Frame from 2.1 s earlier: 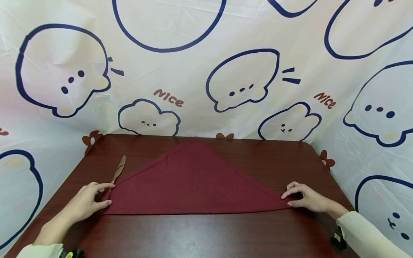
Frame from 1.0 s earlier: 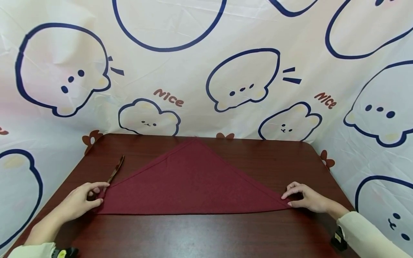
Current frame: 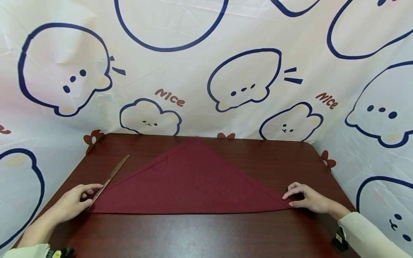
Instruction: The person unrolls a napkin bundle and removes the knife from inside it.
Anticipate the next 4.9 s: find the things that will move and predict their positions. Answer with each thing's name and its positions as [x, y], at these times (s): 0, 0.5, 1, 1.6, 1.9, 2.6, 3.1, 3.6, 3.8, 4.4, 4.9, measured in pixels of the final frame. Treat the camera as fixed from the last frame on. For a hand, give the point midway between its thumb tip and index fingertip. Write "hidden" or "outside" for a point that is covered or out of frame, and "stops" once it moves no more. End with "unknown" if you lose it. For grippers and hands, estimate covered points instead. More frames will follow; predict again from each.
left hand: [94, 193] [87, 193] [90, 188] [100, 182] [99, 183] [98, 184] [99, 185] [100, 185] [101, 185] [100, 186] [98, 182]

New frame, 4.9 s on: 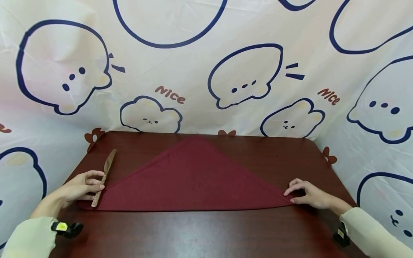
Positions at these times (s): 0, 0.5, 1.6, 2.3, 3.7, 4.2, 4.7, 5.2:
copper table knife: [104, 178] [108, 173] [134, 162] [155, 159] [196, 155] [204, 154] [218, 153] [230, 150]
left hand: [100, 180] [106, 176] [132, 163] [152, 159] [192, 157] [201, 156] [215, 154] [227, 152]

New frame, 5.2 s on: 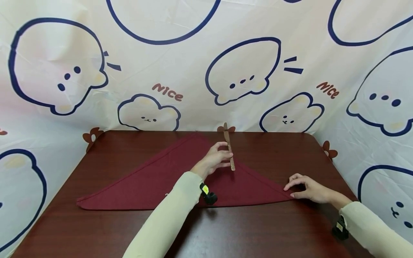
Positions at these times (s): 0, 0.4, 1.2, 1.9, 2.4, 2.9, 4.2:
copper table knife: [229, 147] [240, 149] [250, 152] [255, 151] [255, 153] hidden [256, 154]
left hand: [227, 149] [237, 150] [246, 154] [252, 155] [252, 157] unknown

